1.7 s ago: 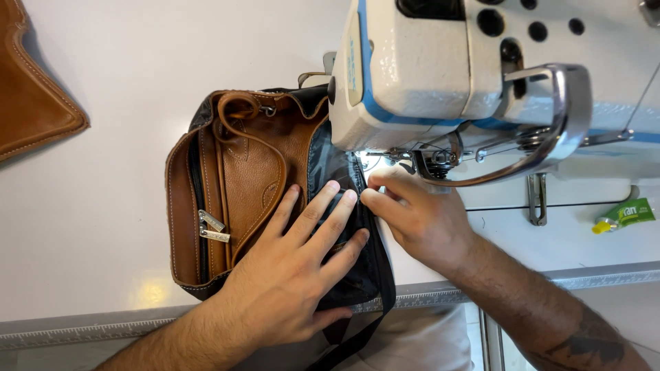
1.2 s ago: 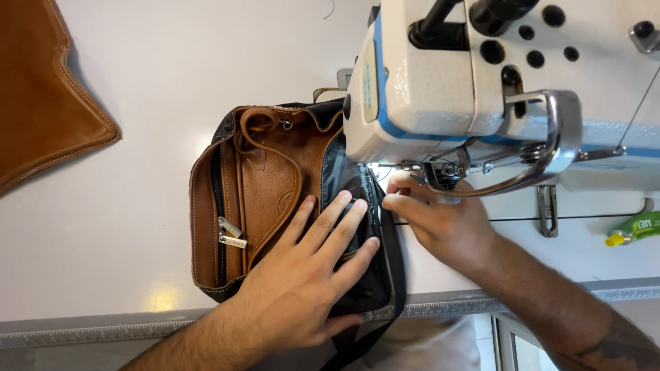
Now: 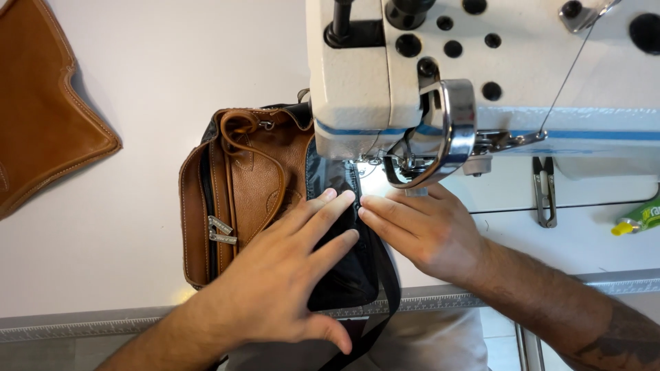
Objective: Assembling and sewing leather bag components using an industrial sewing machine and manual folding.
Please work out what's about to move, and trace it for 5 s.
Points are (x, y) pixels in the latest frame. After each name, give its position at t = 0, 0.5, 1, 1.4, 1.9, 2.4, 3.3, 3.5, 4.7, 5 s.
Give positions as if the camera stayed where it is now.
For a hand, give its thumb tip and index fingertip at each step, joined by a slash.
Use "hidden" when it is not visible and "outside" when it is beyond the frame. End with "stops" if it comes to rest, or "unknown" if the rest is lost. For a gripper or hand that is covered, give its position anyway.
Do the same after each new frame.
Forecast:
brown leather bag with black lining and strap: (278, 206) (281, 208) (283, 206) (283, 208) (281, 209) (281, 207) (281, 197) (282, 193) (274, 194) (272, 190)
left hand: (357, 338)/(354, 228) (344, 243)/(340, 217) (348, 233)/(344, 189) (347, 233)/(347, 189) (347, 238)/(346, 187) (349, 236)/(345, 183) (361, 232)/(351, 219) (348, 311)/(365, 246) (328, 300)/(346, 234) (332, 299)/(346, 230)
right hand: (376, 214)/(364, 211) (381, 206)/(370, 201) (380, 213)/(361, 193) (382, 215)/(358, 194) (380, 218)/(358, 197) (379, 218)/(357, 192) (380, 216)/(358, 187) (382, 211)/(362, 182) (377, 233)/(357, 197) (378, 229)/(356, 195)

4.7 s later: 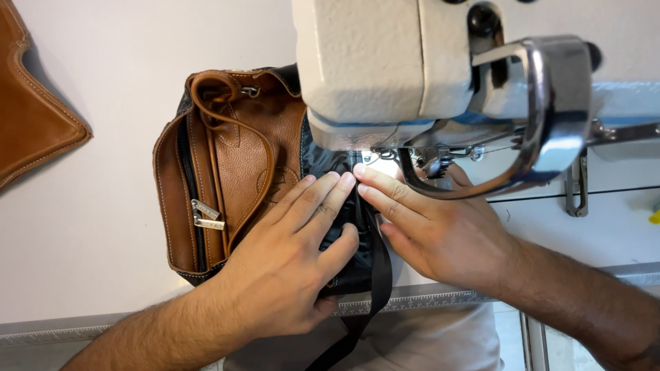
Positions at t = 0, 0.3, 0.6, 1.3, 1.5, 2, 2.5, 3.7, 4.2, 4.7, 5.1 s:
brown leather bag with black lining and strap: (266, 183) (264, 179) (262, 174) (261, 167) (261, 165) (264, 160) stops
left hand: (331, 299)/(349, 228) (335, 297)/(349, 223) (333, 295)/(355, 217) (330, 288)/(356, 209) (332, 287)/(356, 209) (333, 283)/(358, 206) (333, 282)/(352, 204) (325, 274)/(348, 207) (332, 278)/(357, 202) stops
right hand: (384, 224)/(361, 184) (385, 220)/(361, 182) (386, 216)/(361, 177) (386, 212)/(364, 169) (388, 211)/(364, 168) (407, 183)/(395, 166) (393, 209)/(381, 195) (391, 212)/(388, 199) (393, 220)/(394, 216) (403, 211)/(390, 195) (400, 194)/(377, 186)

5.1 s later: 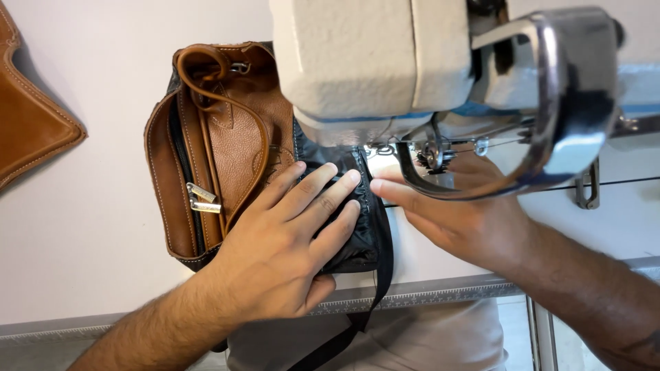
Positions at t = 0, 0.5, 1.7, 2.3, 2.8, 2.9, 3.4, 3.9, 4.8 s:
left hand: (326, 279)/(354, 205) (315, 267)/(347, 199) (323, 282)/(347, 211) (327, 280)/(344, 209) (292, 241)/(327, 191) (296, 242)/(328, 195) (326, 272)/(346, 205) (327, 281)/(345, 209) (340, 252)/(341, 201)
right hand: (400, 191)/(375, 184) (387, 212)/(367, 201) (385, 208)/(387, 206) (391, 192)/(376, 187) (410, 194)/(362, 166) (408, 194)/(364, 176) (389, 203)/(379, 198) (400, 186)/(369, 179) (407, 194)/(365, 180)

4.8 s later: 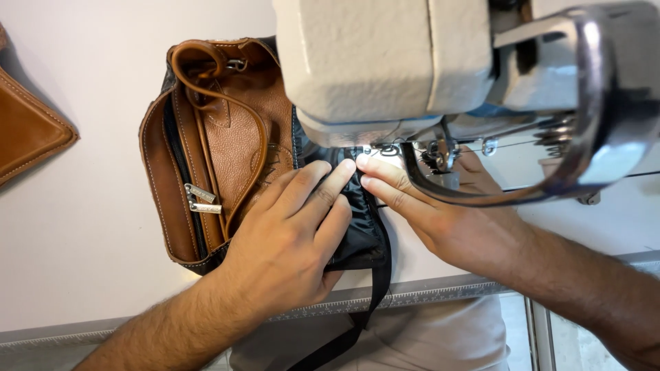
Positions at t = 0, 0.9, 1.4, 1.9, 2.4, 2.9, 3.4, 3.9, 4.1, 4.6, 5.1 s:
brown leather bag with black lining and strap: (261, 158) (257, 154) (256, 142) (258, 140) (255, 135) (254, 135) (256, 133) stops
left hand: (340, 249)/(341, 199) (342, 251)/(335, 204) (337, 247)/(334, 202) (337, 243)/(331, 199) (337, 240)/(334, 194) (325, 229)/(332, 193) (337, 223)/(336, 188) (336, 216)/(336, 183) (338, 211)/(333, 185) (335, 203)/(356, 183) (334, 200)/(356, 179)
right hand: (407, 190)/(364, 177) (405, 196)/(365, 176) (414, 192)/(369, 169) (415, 190)/(369, 165) (416, 191)/(369, 165) (404, 198)/(365, 174) (413, 191)/(368, 171) (413, 189)/(366, 167) (412, 190)/(369, 169) (434, 177)/(433, 171) (435, 172)/(442, 172)

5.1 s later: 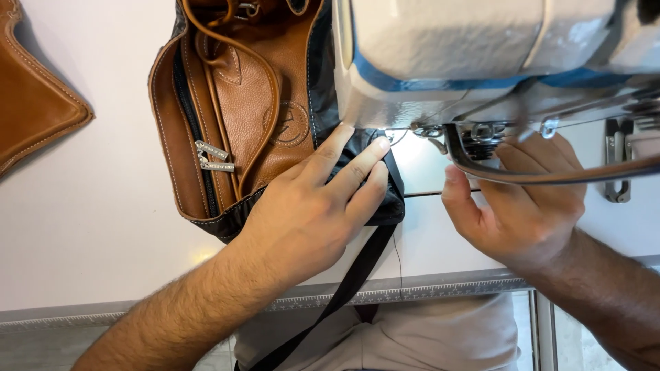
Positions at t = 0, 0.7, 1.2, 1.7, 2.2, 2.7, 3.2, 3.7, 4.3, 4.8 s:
brown leather bag with black lining and strap: (274, 113) (275, 114) (251, 122) (254, 114) (258, 139) (247, 193) (205, 283) (220, 317) (218, 312) (227, 298)
black thread snips: hidden hidden (460, 115) (460, 115) (460, 115) (460, 115) (460, 115) (460, 115) (515, 185) (312, 219)
left hand: (352, 189)/(376, 168) (350, 194)/(375, 171) (351, 205)/(375, 181) (357, 197)/(382, 168) (354, 212)/(373, 172) (350, 261)/(361, 216) (300, 340)/(317, 295) (317, 277)/(294, 234) (301, 232)/(292, 233) (293, 192)/(286, 202)
right hand: (459, 162)/(466, 163) (487, 184)/(469, 173) unknown

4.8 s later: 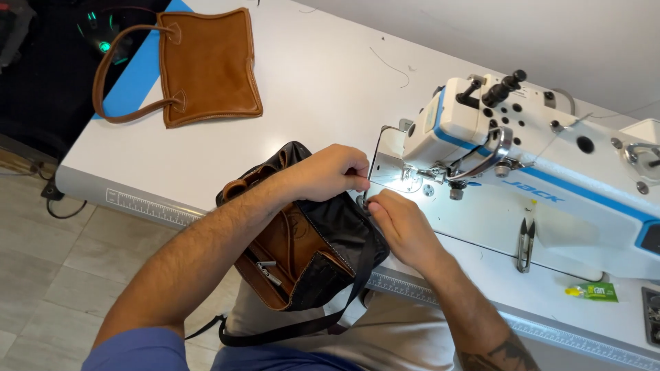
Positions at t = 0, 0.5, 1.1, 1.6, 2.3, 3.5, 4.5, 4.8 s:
brown leather bag with black lining and strap: (302, 231) (303, 227) (301, 234) (313, 233) (313, 239) (291, 266) (264, 363) (260, 364)
black thread snips: (367, 204) (372, 203) (371, 211) (371, 218) hidden (370, 297) outside outside
left hand: (367, 185)/(359, 190) (371, 174)/(362, 177) (359, 203)/(364, 210) (351, 195)/(356, 204) (356, 175)/(359, 184) (230, 304)/(209, 254) (171, 324)/(175, 297) outside
right hand: (372, 202)/(367, 209) (361, 194)/(362, 209) (403, 205)/(390, 213) (359, 218)/(361, 216) (378, 205)/(377, 223) (350, 299)/(352, 290) outside outside

